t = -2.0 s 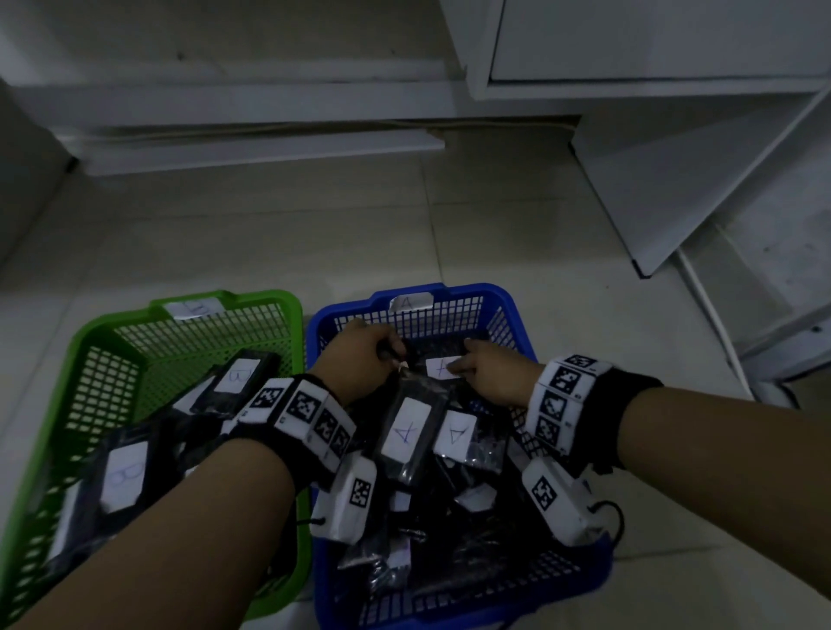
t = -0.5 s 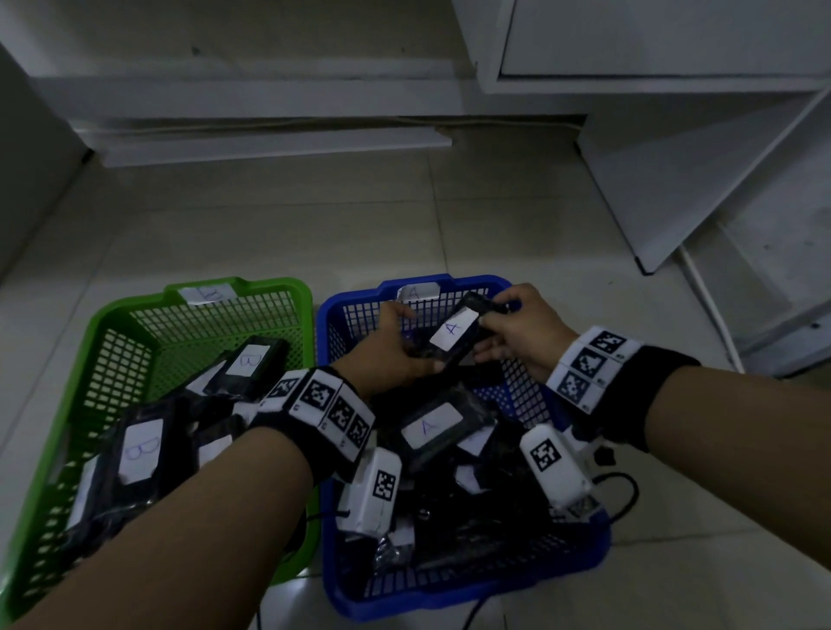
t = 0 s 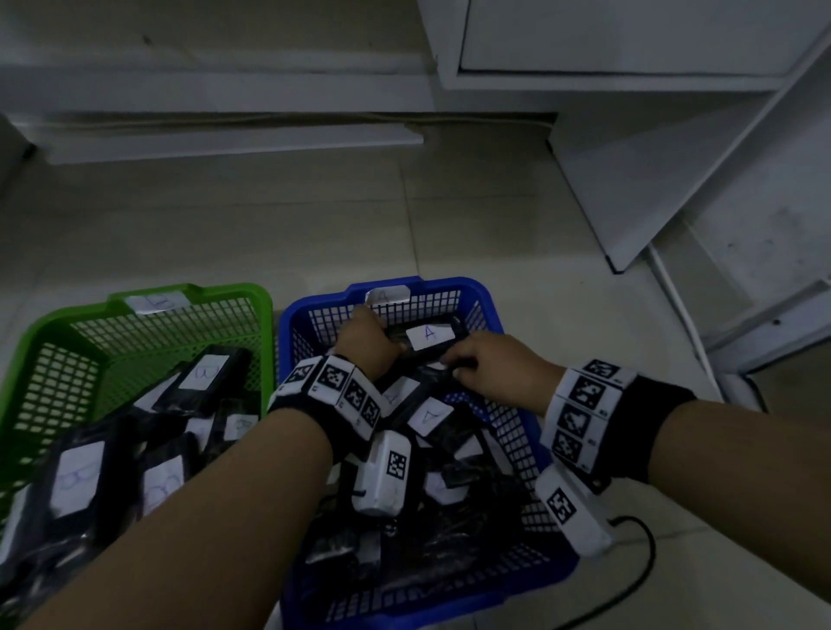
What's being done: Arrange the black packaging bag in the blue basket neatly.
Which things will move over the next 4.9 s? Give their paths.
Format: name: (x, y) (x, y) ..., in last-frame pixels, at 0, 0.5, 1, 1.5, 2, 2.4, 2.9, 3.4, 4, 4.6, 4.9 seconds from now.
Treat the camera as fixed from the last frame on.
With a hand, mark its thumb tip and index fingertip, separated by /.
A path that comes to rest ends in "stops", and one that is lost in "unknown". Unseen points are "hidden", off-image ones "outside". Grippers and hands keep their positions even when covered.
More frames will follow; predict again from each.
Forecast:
wide black bag labelled A: (401, 392) (398, 385) (412, 376) (371, 362) (373, 352) (421, 335) (416, 343) stops
black bag labelled A: (435, 420) (435, 420) (435, 420) (435, 420) (435, 420) (435, 420) (409, 402) (384, 380) (310, 371) (340, 377) (342, 372)
small black bag labelled A: hidden hidden hidden hidden hidden hidden (348, 360) (350, 359) (337, 374) (321, 391) (327, 391)
left hand: (400, 342)/(381, 323) (389, 338)/(386, 326) (395, 363)/(389, 373) (362, 330)/(354, 320) (348, 323)/(334, 315) (390, 333)/(391, 322) (360, 400)/(335, 352) (349, 373)/(335, 358) (332, 436)/(319, 380) (310, 369)/(315, 365) (328, 404)/(318, 374)
right hand: (455, 367)/(442, 355) (429, 365)/(421, 361) (451, 366)/(448, 369) (465, 339)/(453, 338) (454, 369)/(437, 358) (453, 366)/(435, 341) (409, 421)/(419, 372) (415, 348)/(415, 349) (350, 381)/(343, 372) (378, 395)/(358, 391) (379, 387)/(361, 381)

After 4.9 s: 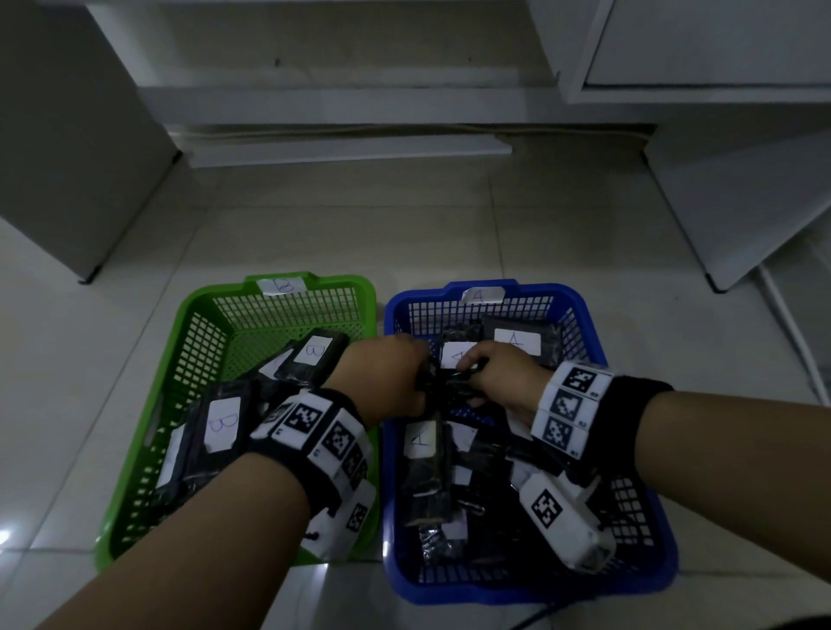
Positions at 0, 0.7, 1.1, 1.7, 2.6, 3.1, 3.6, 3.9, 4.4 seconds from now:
small black bag labelled A: (426, 378) hidden hidden hidden (414, 354) stops
black bag labelled A: hidden hidden hidden hidden (517, 407) (544, 409) (511, 399) stops
left hand: (427, 389)/(419, 361) (415, 379)/(415, 364) (416, 387)/(417, 367) (439, 393)/(446, 387) (458, 424)/(470, 423) (475, 422)/(496, 422) (475, 428)/(498, 427) (487, 416)/(482, 415) (475, 426)/(480, 427)
right hand: (470, 380)/(456, 372) (467, 382)/(445, 365) (460, 392)/(459, 389) (508, 359)/(501, 346) (512, 449)/(511, 385) (540, 411)/(518, 398) (528, 427)/(519, 386) (541, 418)/(525, 407) (528, 424)/(518, 404)

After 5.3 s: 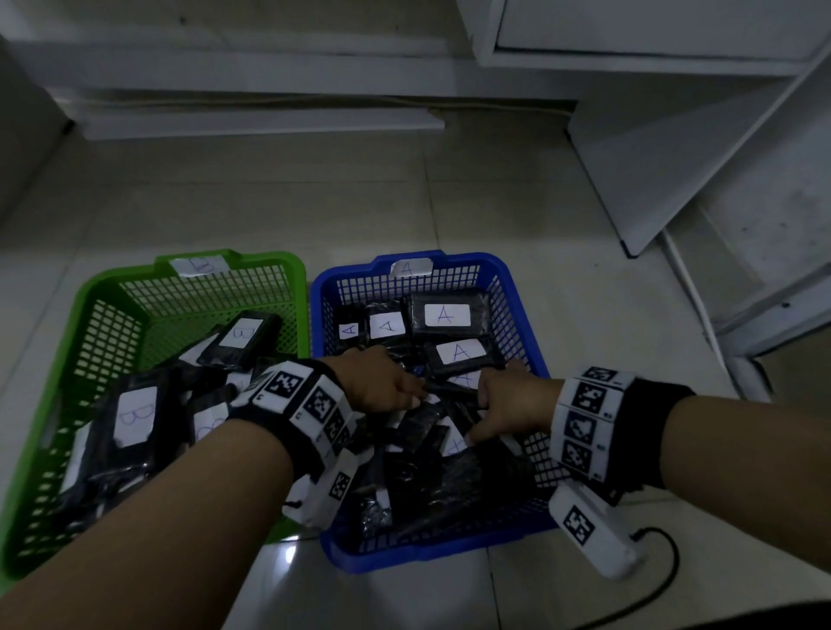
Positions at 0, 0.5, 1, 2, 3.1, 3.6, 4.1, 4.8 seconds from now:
black bag labelled A: (461, 353) (461, 353) (461, 353) (461, 353) (461, 353) (461, 353) (461, 353) (444, 341)
narrow black bag labelled A: hidden hidden hidden (427, 412) (394, 314) (392, 327) stops
black bag labelled A: (454, 436) (456, 439) (456, 439) hidden hidden (500, 438) stops
left hand: (419, 404)/(429, 396) (407, 414)/(455, 409) (417, 435)/(456, 400) (412, 399)/(429, 394) (366, 318)/(373, 322) (379, 385)/(395, 360) (383, 376)/(397, 334) (382, 373)/(394, 339)
right hand: (466, 448)/(486, 397) (463, 434)/(492, 408) (465, 445)/(483, 407) (455, 427)/(459, 416) (422, 321)/(410, 302) (459, 341)/(447, 304) (455, 347)/(445, 314) (461, 354)/(452, 345)

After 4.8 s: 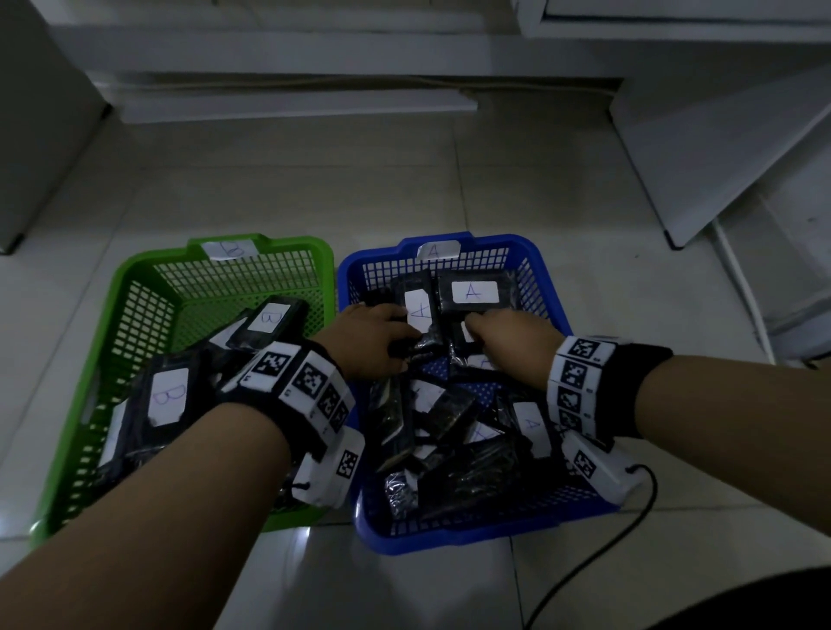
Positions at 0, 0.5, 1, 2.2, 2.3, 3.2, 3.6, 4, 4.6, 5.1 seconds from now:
black bag labelled A: (480, 365) (477, 364) (462, 370) (472, 376) (471, 376) (483, 378) stops
black bag with yellowish A label: (388, 409) (388, 409) (391, 402) (425, 377) (425, 377) (431, 371) (431, 371) (429, 380) (421, 377) (390, 349)
shiny black bag: (470, 473) (470, 473) (470, 473) (470, 473) (470, 473) (470, 473) (470, 473) (444, 473) (478, 466) (428, 433)
left hand: (408, 363)/(421, 329) (386, 367)/(422, 364) (383, 407)/(420, 399) (399, 386)/(413, 371) (396, 389)/(410, 364) (434, 437)/(437, 417) (417, 466)/(432, 439) (398, 381)/(419, 365) (391, 373)/(414, 357) (376, 347)/(401, 332)
right hand: (490, 346)/(481, 337) (469, 364)/(468, 359) (484, 360)/(477, 365) (478, 392)/(489, 381) (467, 410)/(475, 391) (522, 398)/(498, 379) (474, 432)/(482, 419) (467, 461)/(461, 427) (486, 424)/(477, 435) (460, 426)/(430, 405)

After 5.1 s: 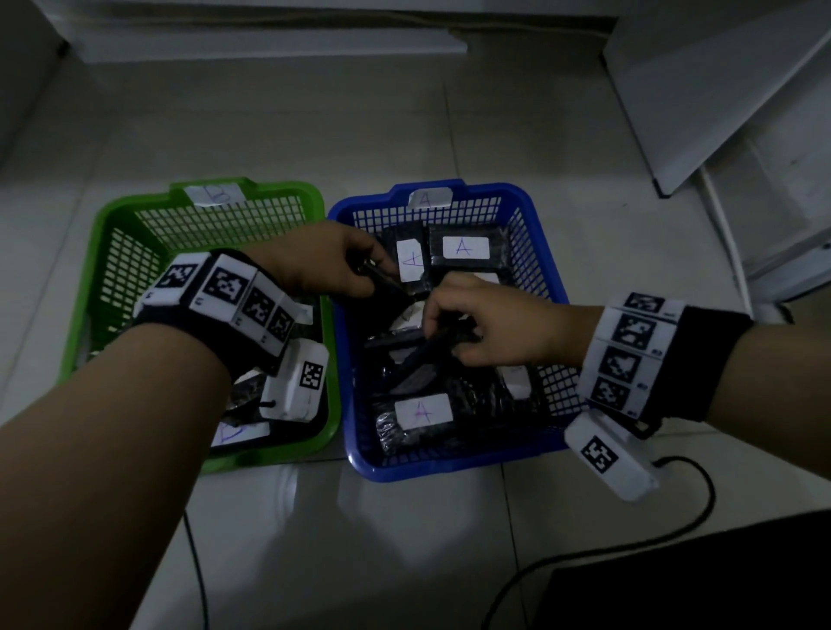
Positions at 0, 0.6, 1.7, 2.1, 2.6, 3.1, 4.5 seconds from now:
black bag with yellowish A label: (387, 283) (407, 296) (411, 298) (411, 305) (415, 308) (443, 311) (415, 319)
shiny black bag: (428, 353) (509, 335) (494, 376) (498, 390) stops
left hand: (372, 287)/(396, 272) (395, 286)/(413, 278) (395, 292)/(413, 282) (398, 301)/(411, 292) (398, 307)/(414, 294) (416, 377)/(412, 319) (412, 396)/(425, 380)
right hand: (455, 359)/(426, 339) (509, 315)/(485, 314) (511, 374)/(476, 335) (479, 386)/(468, 374) (526, 377)/(484, 346) (460, 319)/(453, 303) (492, 436)/(478, 413)

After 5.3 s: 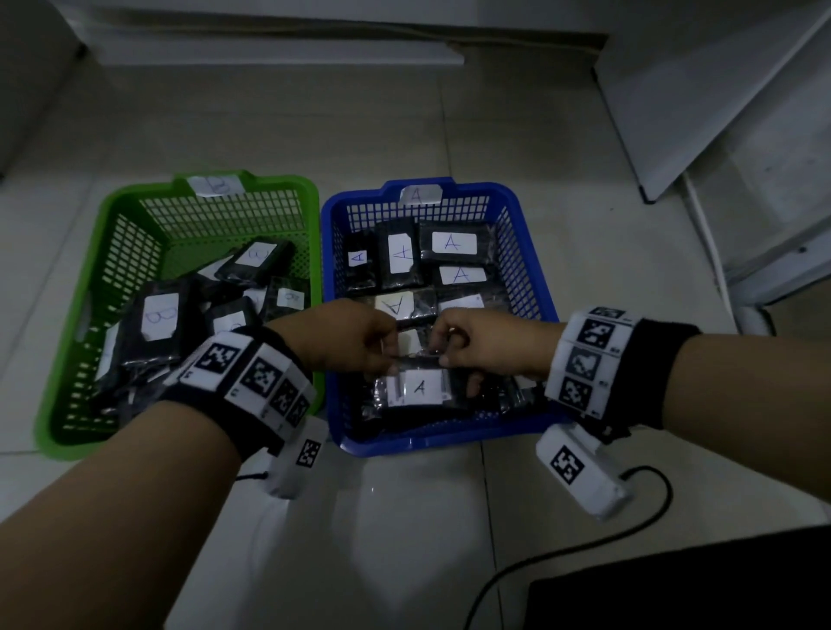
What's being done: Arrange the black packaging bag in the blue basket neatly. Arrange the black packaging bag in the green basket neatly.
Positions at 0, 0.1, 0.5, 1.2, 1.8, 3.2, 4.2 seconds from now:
black bag with barcode A label: (418, 388) (410, 402) (415, 409) stops
left hand: (398, 372)/(391, 362) (381, 374)/(374, 366) (385, 379)/(399, 373) (412, 371)/(422, 364) (442, 372)/(461, 382) (437, 348)/(452, 343) (119, 259)/(147, 247)
right hand: (438, 361)/(429, 356) (438, 369)/(426, 370) (486, 346)/(463, 335) (495, 395)/(464, 375) (504, 370)/(471, 329) (501, 329)/(482, 315) (255, 280)/(251, 252)

